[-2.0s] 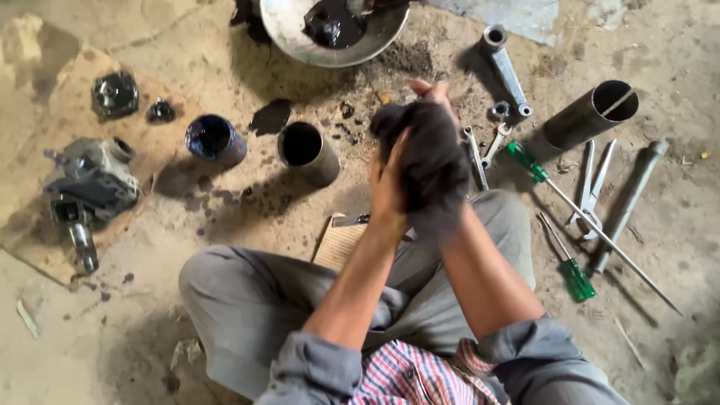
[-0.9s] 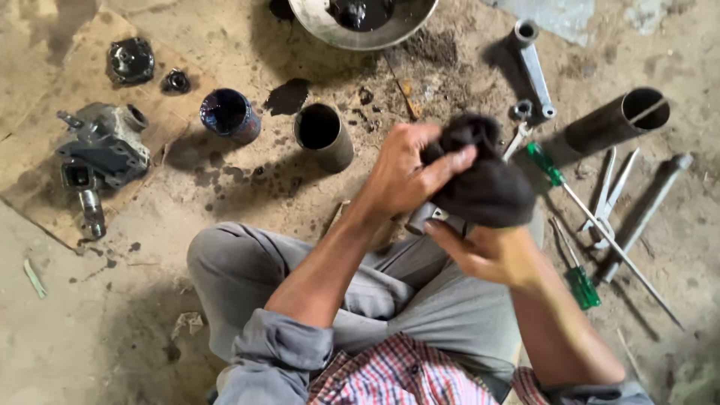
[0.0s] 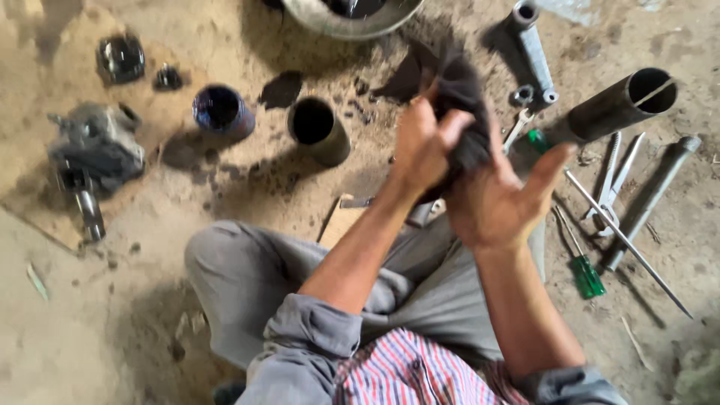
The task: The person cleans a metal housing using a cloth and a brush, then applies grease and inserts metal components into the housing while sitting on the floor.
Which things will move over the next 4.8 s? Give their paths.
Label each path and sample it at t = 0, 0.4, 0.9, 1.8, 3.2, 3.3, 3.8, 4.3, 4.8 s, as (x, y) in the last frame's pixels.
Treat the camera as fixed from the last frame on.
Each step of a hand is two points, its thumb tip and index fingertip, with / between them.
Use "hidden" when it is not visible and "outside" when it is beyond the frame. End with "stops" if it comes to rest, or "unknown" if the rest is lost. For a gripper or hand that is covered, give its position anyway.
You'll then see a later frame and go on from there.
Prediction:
black cloth rag: (456, 107) (494, 156) (479, 150) (400, 163) hidden hidden hidden hidden hidden
grey cast metal housing: (99, 144) (99, 144) (99, 144) (99, 144) (99, 144) (99, 144) (107, 125) stops
left hand: (472, 117)/(458, 103) (472, 144)/(437, 94) (448, 126)/(469, 114) (373, 147)/(415, 124) (225, 190)/(239, 182) (134, 165)/(123, 167) (116, 126)/(82, 151) (149, 133)/(69, 159) (149, 142)/(73, 160)
right hand: (575, 152)/(466, 105) (569, 132)/(503, 95) (475, 188)/(481, 151) (401, 186)/(395, 156) (360, 154)/(361, 104) (354, 144)/(353, 93) (343, 119)/(339, 70) stops

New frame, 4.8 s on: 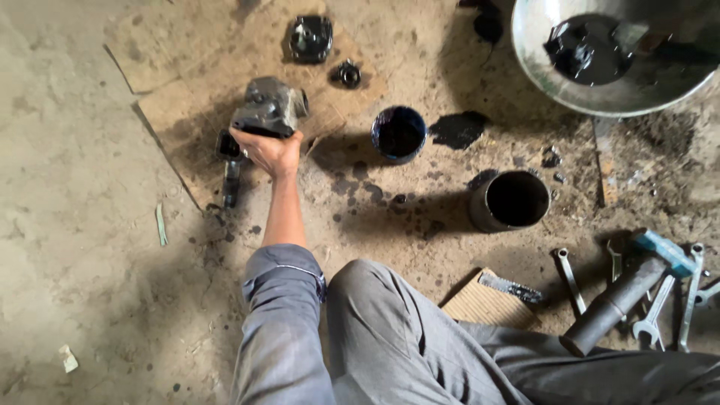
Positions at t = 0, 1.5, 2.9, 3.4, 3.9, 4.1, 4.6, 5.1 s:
grey cast metal housing: (270, 108) (634, 322) (516, 173) (527, 195) (508, 178) (513, 186) (527, 183) (556, 200)
left hand: (297, 130)/(229, 125) (648, 355)/(602, 220) (459, 143)/(465, 123) (469, 157)/(480, 135) (456, 137)/(467, 122) (492, 133)/(476, 123) (502, 148)/(488, 134) (532, 219)/(513, 140)
right hand: (550, 216)/(588, 160) (606, 398)/(709, 287) (612, 153)/(577, 171) outside outside outside outside outside

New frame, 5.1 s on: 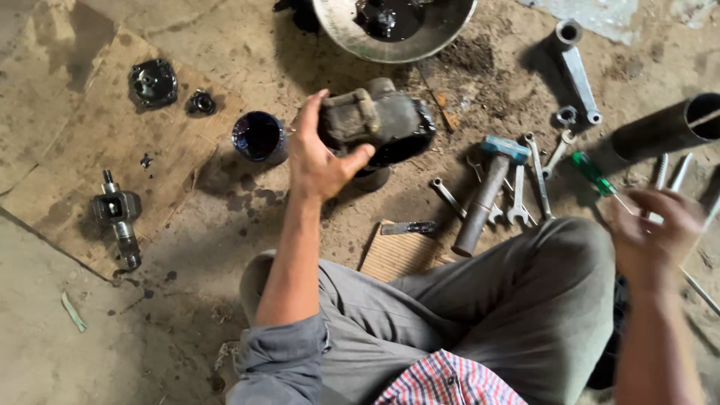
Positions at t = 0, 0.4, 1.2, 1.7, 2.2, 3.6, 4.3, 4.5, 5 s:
hammer with blue head: (489, 191) (479, 179) (546, 132) (558, 160) stops
flat metal scraper blade: (408, 227) (408, 227) (408, 227) (411, 223) (450, 199) (398, 126) (364, 114) (366, 118) (371, 126)
left hand: (365, 145)/(326, 89) (312, 126)/(306, 84) (332, 160)/(310, 101) (336, 162)/(326, 103) (355, 147)/(334, 95) (377, 144)/(331, 101) (393, 150)/(326, 119) (393, 150)/(326, 124) (396, 153)/(328, 126)
right hand: (610, 205)/(621, 199) (465, 182)/(493, 137) (548, 155)/(557, 115) (425, 233)/(421, 213) (475, 218)/(453, 175) (421, 132)/(411, 105) (393, 119)/(402, 119) (418, 124)/(428, 135) (406, 133)/(404, 130)

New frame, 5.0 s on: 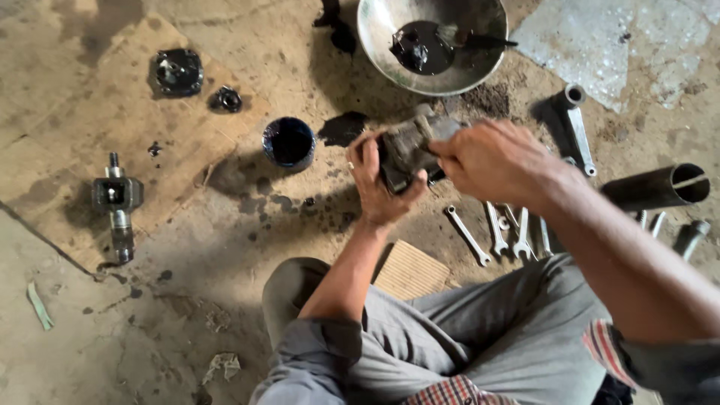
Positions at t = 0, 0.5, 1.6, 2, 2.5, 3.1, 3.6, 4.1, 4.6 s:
flat metal scraper blade: (426, 146) (421, 156) (439, 138) (426, 138) (449, 126) (430, 121) (440, 118) stops
left hand: (426, 175)/(374, 141) (422, 171)/(381, 135) (420, 173)/(378, 126) stops
right hand: (448, 157)/(438, 155) (445, 163)/(434, 148) (452, 147)/(437, 142) (442, 149)/(414, 145) (445, 139)/(430, 119) (431, 128)/(418, 118) (442, 133)/(429, 122) stops

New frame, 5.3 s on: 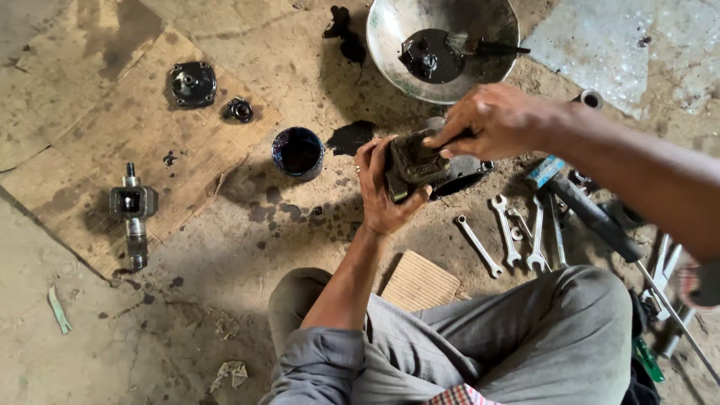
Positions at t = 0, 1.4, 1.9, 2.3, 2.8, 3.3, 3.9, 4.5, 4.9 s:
flat metal scraper blade: (448, 141) (451, 140) (465, 150) (452, 176) (444, 187) (444, 175) (449, 175) (443, 166) hidden
right hand: (446, 157)/(429, 148) (454, 149)/(434, 151) (454, 174)/(436, 157) (462, 183)/(441, 174) (445, 190)/(427, 179) (450, 181)/(436, 168) (451, 172)/(436, 164) (460, 159)/(440, 155) (452, 158)/(441, 159)

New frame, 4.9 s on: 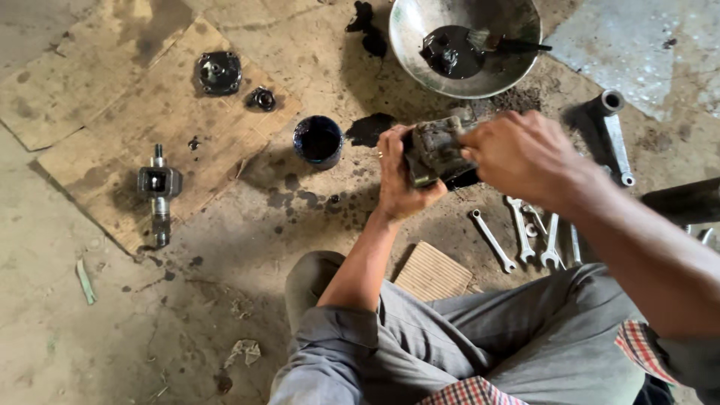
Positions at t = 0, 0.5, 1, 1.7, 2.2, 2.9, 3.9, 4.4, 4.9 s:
grey cast metal housing: (443, 151) (443, 158) (448, 157) (440, 150) (450, 150) (455, 142) (458, 148) (459, 146) (462, 143)
flat metal scraper blade: hidden hidden hidden (447, 163) (472, 168) (467, 163) (455, 188) (451, 193) (449, 168)
left hand: (441, 182)/(415, 132) (444, 183)/(417, 138) (444, 187)/(414, 133) (440, 184)/(417, 133) (459, 185)/(413, 119) (445, 155)/(419, 113) (442, 193)/(420, 127) (444, 195)/(423, 128) (443, 189)/(419, 127)
right hand: (478, 145)/(465, 148) (476, 148)/(459, 144) (463, 155)/(451, 138) (463, 153)/(443, 149) (469, 176)/(455, 150) (493, 182)/(457, 149) (454, 187)/(444, 175) (448, 185)/(436, 178) (449, 170)/(443, 160)

